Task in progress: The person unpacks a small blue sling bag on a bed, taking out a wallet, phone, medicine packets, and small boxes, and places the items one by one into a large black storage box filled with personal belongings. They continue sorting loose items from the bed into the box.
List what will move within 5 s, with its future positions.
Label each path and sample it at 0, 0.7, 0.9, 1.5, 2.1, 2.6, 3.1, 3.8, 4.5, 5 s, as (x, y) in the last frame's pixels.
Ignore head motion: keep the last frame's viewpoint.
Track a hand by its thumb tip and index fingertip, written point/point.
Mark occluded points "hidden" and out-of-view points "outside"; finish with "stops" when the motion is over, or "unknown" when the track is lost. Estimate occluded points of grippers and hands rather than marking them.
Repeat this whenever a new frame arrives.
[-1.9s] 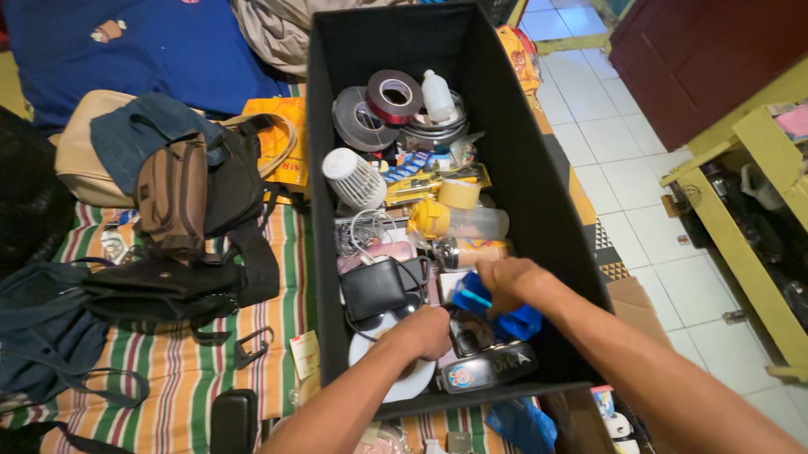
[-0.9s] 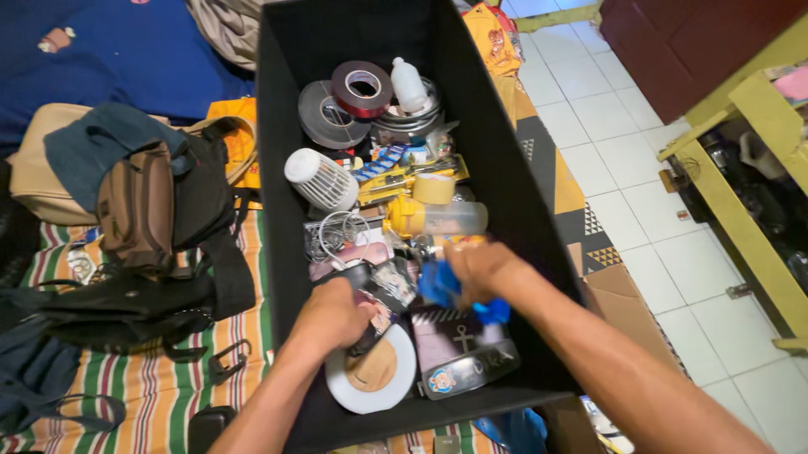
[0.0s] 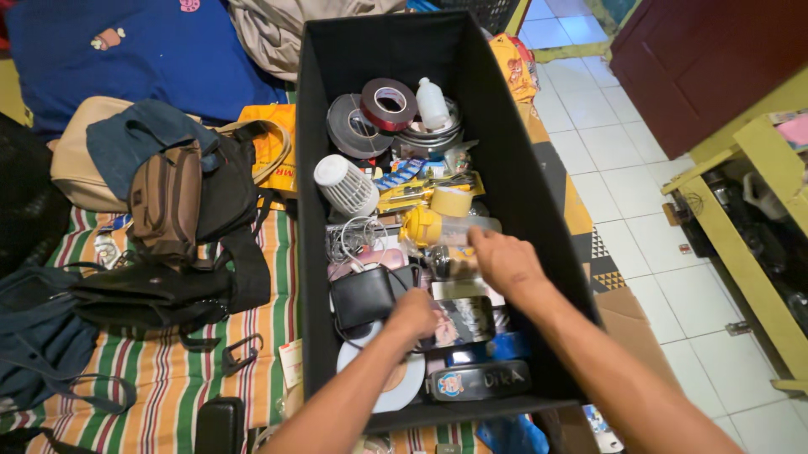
phone in patterned case: (458, 322) (481, 311) (483, 358) (495, 371) stops
brown leather wallet: hidden hidden hidden hidden outside outside outside (442, 441) (517, 250) (499, 259)
small colorful patterned box: hidden hidden hidden hidden hidden outside outside (220, 446) hidden hidden
thin roll of masking tape: hidden hidden hidden hidden (277, 447) (263, 433) stops
left hand: (439, 315)/(435, 312) (462, 303)/(456, 289) (467, 343)/(467, 334) (348, 331)/(352, 317) outside outside outside outside/(212, 430) (488, 330)/(501, 311) (519, 279)/(518, 254)
right hand: (485, 251)/(479, 240) (490, 252)/(489, 242) (486, 261)/(485, 248) (401, 313)/(407, 301) outside outside/(319, 445) outside (458, 391)/(414, 369) (515, 181)/(507, 206) (502, 190)/(496, 207)

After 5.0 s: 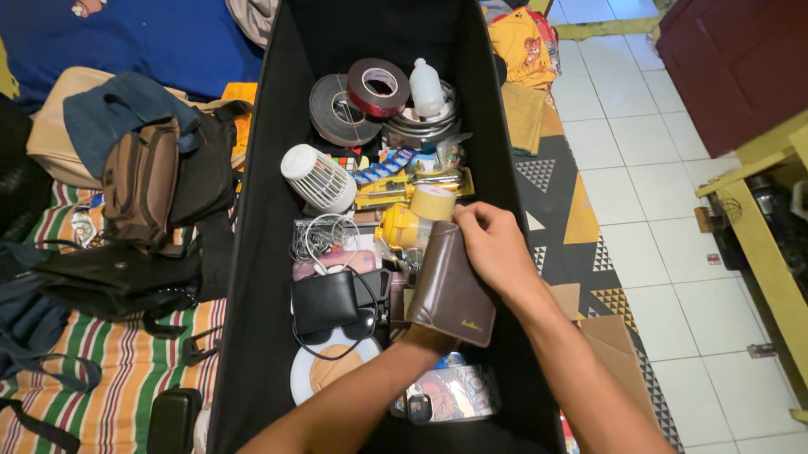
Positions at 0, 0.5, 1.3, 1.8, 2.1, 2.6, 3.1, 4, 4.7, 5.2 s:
brown leather wallet: (451, 285) (447, 283) (429, 275) (441, 292) (442, 316) (396, 334) (304, 411) stops
small colorful patterned box: hidden hidden (459, 333) (457, 349) stops
round beige powder puff in plastic: (240, 427) (240, 427) (240, 427) (240, 427) (240, 427) (240, 427) (240, 427) (240, 427) (210, 444) (60, 438)
left hand: (486, 299)/(489, 270) (478, 298)/(485, 275) (428, 355)/(439, 339) (348, 352)/(353, 340) (286, 348)/(296, 332) (233, 371)/(240, 341) (163, 405)/(161, 381) outside/(229, 448) (207, 450)/(195, 443) outside/(28, 441)
right hand: (459, 208)/(455, 224) (455, 211)/(457, 218) (434, 221)/(453, 218) (448, 290)/(450, 254) (458, 294)/(464, 272) (417, 317)/(414, 289) (308, 383)/(302, 371) outside outside outside

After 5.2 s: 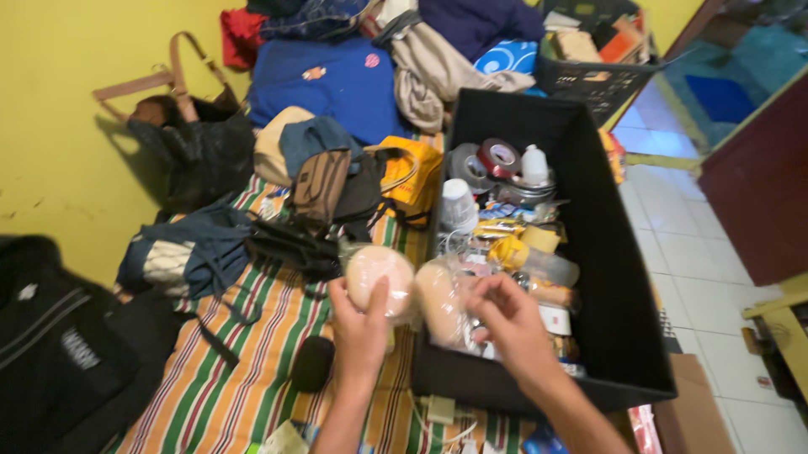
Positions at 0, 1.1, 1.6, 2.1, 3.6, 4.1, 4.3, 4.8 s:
round beige powder puff in plastic: (379, 280) (489, 216) (547, 190) stops
round pink powder puff in plastic: (442, 303) (512, 180) (509, 188) (504, 188) (468, 202) stops
blue blister strip: hidden hidden hidden hidden (291, 439) outside outside (292, 442)
white-backed blister strip: hidden hidden hidden hidden hidden (312, 428) (317, 397) (301, 411)
left hand: (382, 281)/(361, 278) (492, 215)/(474, 215) (506, 209)/(502, 197) (427, 250)/(429, 244) (258, 415)/(298, 410) (236, 434)/(248, 424) (246, 416)/(271, 428) (271, 401)/(295, 404)
right hand: (472, 300)/(476, 301) (507, 208)/(499, 203) (507, 217)/(509, 198) (508, 181)/(513, 179) outside outside/(342, 428) (317, 435)/(336, 417) (290, 428)/(287, 432)

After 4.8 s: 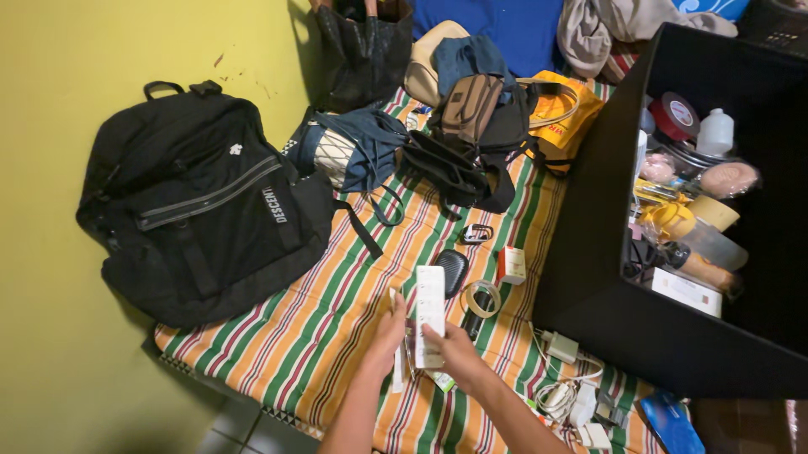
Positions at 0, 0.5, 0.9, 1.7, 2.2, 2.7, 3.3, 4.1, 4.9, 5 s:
blue blister strip: (398, 340) (390, 331) (388, 330) (382, 328) (381, 365) (376, 342) (375, 339) (416, 370) hidden hidden
white-backed blister strip: (429, 315) (428, 296) (410, 299) (413, 301) (380, 340) (369, 323) (399, 371) (428, 386) hidden hidden
green and white blister strip: (441, 376) (441, 376) (441, 376) (441, 376) (441, 376) (441, 376) (416, 334) (421, 337) (438, 293) (458, 283)
orange and white blister strip: (508, 397) (508, 397) (508, 397) (508, 397) (508, 397) (508, 397) (508, 397) (475, 376) (447, 307) (464, 292)
left hand: (397, 299)/(410, 310) (390, 299)/(395, 298) (381, 289)/(405, 295) (380, 305)/(383, 306) (372, 310)/(362, 299) (340, 301)/(361, 295) (377, 314)/(354, 295) (427, 322)/(416, 308) (423, 280)/(435, 280) (441, 273)/(444, 262)
right hand: (424, 325)/(415, 328) (425, 321)/(421, 324) (408, 336)/(402, 307) (412, 329)/(407, 302) (417, 335)/(429, 317) (388, 346)/(385, 328) (422, 360)/(426, 331) (468, 402)/(480, 369) (435, 327)/(449, 292) (453, 325)/(469, 289)

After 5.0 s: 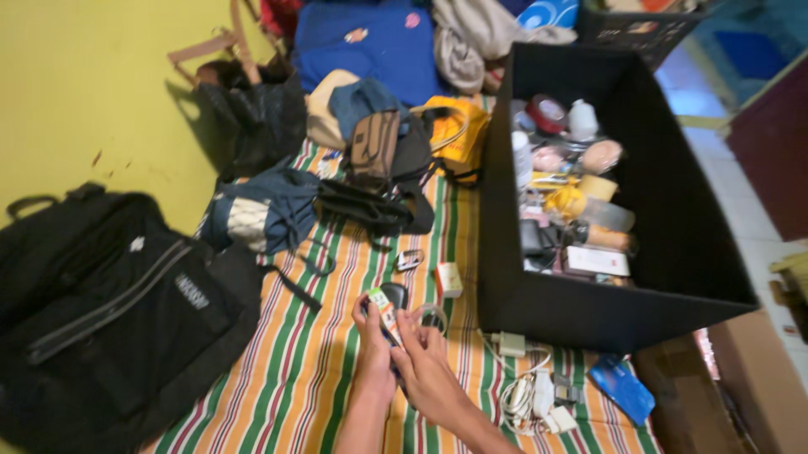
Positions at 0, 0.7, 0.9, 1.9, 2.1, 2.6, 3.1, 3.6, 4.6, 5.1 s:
blue blister strip: hidden hidden (589, 229) (708, 255) (615, 189) (586, 178) (561, 169) (541, 161) stops
green and white blister strip: (385, 315) (608, 159) (639, 158) (770, 241) (646, 179) (600, 169) (567, 162) (542, 157) stops
orange and white blister strip: (391, 323) (584, 202) (607, 199) (734, 258) (633, 193) (558, 153) (542, 149) stops
small red and white box: (448, 280) (448, 280) (448, 280) (448, 280) (448, 280) (448, 280) (448, 280) (448, 280) (448, 280) (424, 279)
thin roll of masking tape: (431, 319) (431, 319) (431, 319) (431, 319) hidden hidden hidden hidden (450, 334) (480, 298)
left hand: (372, 308)/(374, 295) (572, 179)/(553, 158) (595, 171)/(581, 157) (702, 239)/(694, 210) (604, 214)/(615, 184) (542, 180)/(538, 148) (536, 169)/(524, 151) (438, 286)/(433, 277) (420, 356)/(406, 340) (375, 296)/(364, 297)
right hand: (396, 355)/(402, 314) (577, 221)/(588, 197) (627, 206)/(623, 196) (725, 240)/(704, 236) (618, 189)/(631, 174) (548, 160)/(549, 138) (544, 162)/(543, 147) (480, 289)/(480, 298) (441, 291)/(448, 309) (420, 296)/(434, 278)

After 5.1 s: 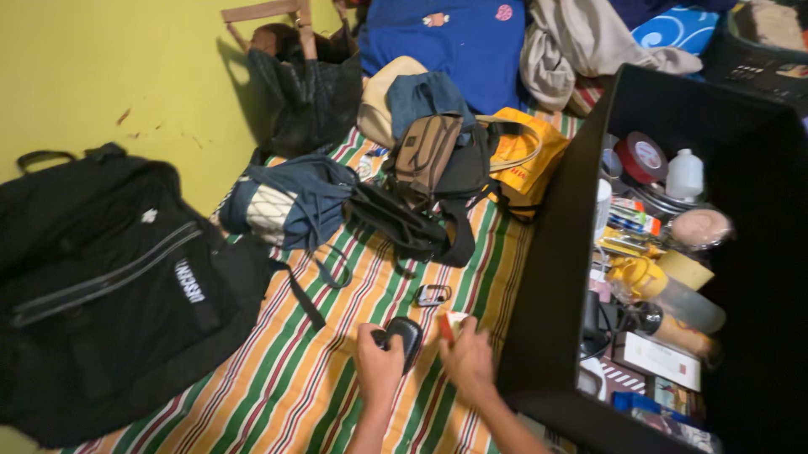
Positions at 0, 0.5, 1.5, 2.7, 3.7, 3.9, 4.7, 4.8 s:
small black zip case: (401, 343) (455, 257) (619, 300) (613, 313) (614, 313) (613, 312) hidden hidden
small red and white box: (453, 327) (576, 270) (628, 360) (713, 382) (713, 382) (713, 382) hidden hidden
thin roll of masking tape: (518, 386) (607, 356) hidden hidden (693, 372) (676, 365) (687, 408) (678, 413)
small black cylindrical gadget: hidden hidden hidden hidden (651, 313) (640, 314) (623, 363) (612, 370)
left hand: (395, 334)/(382, 331) (491, 282)/(451, 248) (682, 332)/(639, 269) (679, 327)/(658, 302) (661, 309)/(653, 286) (652, 315)/(651, 289) (648, 322)/(649, 292) (647, 323)/(647, 294)
right hand: (444, 343)/(464, 326) (587, 304)/(602, 280) (628, 383)/(623, 373) (690, 383)/(684, 367) (644, 324)/(660, 307) (636, 328)/(643, 312) (638, 389)/(643, 369) (640, 401)/(612, 381)

